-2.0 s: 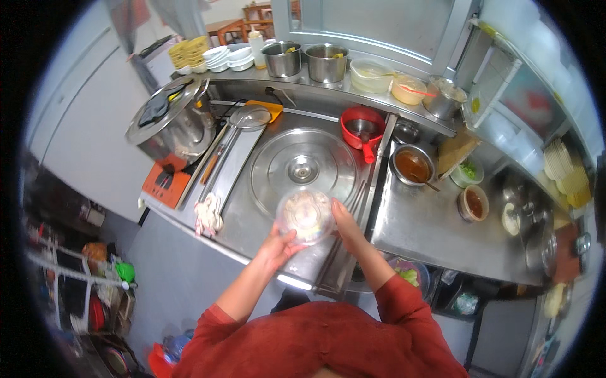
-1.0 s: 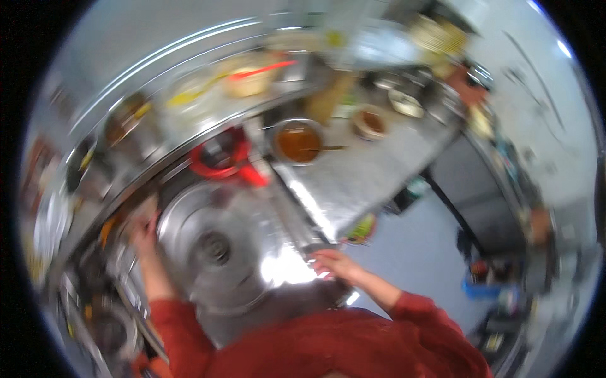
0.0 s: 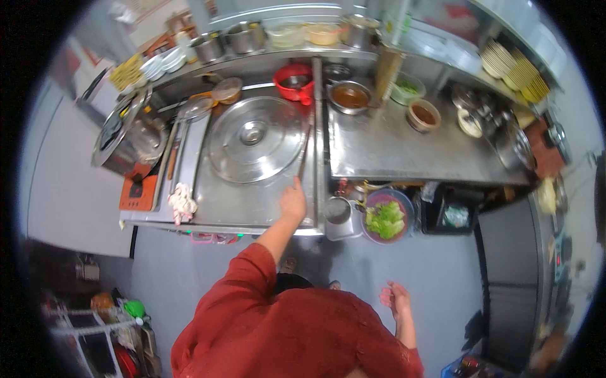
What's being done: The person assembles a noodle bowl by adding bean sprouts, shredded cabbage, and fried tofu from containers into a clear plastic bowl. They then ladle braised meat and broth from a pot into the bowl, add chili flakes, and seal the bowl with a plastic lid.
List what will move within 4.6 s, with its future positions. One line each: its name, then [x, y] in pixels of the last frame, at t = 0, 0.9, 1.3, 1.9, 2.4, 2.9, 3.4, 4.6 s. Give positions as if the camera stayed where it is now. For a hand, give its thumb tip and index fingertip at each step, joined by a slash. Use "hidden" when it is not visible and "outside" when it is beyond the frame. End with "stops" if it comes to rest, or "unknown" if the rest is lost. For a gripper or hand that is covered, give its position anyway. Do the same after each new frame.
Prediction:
long dark chopsticks: [304, 154] [188, 155] [184, 154] [177, 166] stops
white and pink cloth: [182, 202] [182, 202] [204, 199] [307, 169] [233, 159] [282, 131] [276, 110] [207, 160]
left hand: [296, 197]/[295, 174] [186, 185]/[179, 166] [177, 185]/[174, 166] [223, 188]/[225, 181] [237, 192]/[236, 187] [237, 191]/[236, 188] [243, 194]/[242, 191] [189, 196]/[187, 193]
right hand: [393, 284]/[386, 282] [209, 223]/[205, 216] [216, 220]/[208, 209] [313, 179]/[319, 170] [249, 183]/[240, 176] [286, 159]/[282, 147] [275, 127]/[271, 117] [211, 172]/[209, 163]

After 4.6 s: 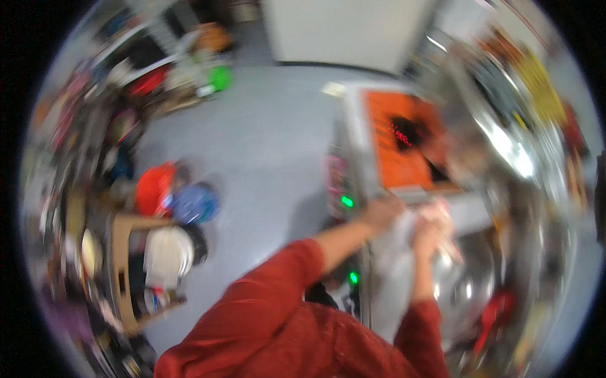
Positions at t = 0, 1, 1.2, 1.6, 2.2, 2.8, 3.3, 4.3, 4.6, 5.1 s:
white and pink cloth: [437, 223] [416, 340] [433, 339] [427, 295] [463, 310] [428, 356] outside outside [454, 364] [437, 372]
steel bowl of brown sauce: [473, 360] [473, 360] [473, 360] [473, 360] [473, 360] [473, 360] [473, 360] [474, 359] [461, 360] [459, 367]
yellowish sauce spoon: [460, 377] [460, 377] [460, 377] [460, 377] [460, 377] [460, 377] [460, 377] [463, 373] [446, 376] outside
left hand: [396, 213]/[399, 207] [399, 226]/[409, 224] [406, 283]/[415, 284] [407, 291]/[410, 290] [402, 282]/[406, 282] [412, 293]/[414, 293] [464, 344]/[462, 335] [472, 345]/[471, 347] [454, 349]/[454, 349] [450, 357]/[450, 357]
right hand: [421, 223]/[431, 217] [409, 338]/[417, 341] [433, 340]/[432, 341] [407, 294]/[414, 286] [452, 306]/[457, 309] [412, 356]/[427, 356] outside [409, 377]/[418, 372] [450, 361]/[460, 360] [430, 366]/[438, 360]

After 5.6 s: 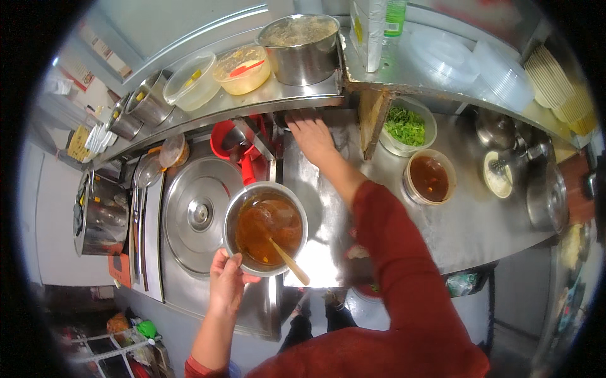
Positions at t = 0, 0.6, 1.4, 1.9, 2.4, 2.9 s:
steel bowl of brown sauce: [266, 230] [291, 207] [290, 227] [271, 249] [259, 265] [292, 217]
yellowish sauce spoon: [290, 263] [310, 233] [310, 255] [294, 279] [283, 295] [319, 247]
small shallow steel dish: [294, 118] [438, 231] [455, 232] stops
plastic tub of dark red sauce: [429, 178] [429, 178] [422, 186] [336, 164] [302, 123] [297, 118]
left hand: [237, 253]/[236, 252] [262, 228]/[260, 229] [263, 246]/[262, 246] [248, 270]/[246, 269] [238, 288]/[236, 285] [268, 241]/[266, 241]
right hand: [302, 136]/[291, 123] [439, 262]/[438, 255] [443, 182]/[445, 188] [365, 164]/[365, 176] [324, 120]/[322, 132] [329, 163]/[336, 146]

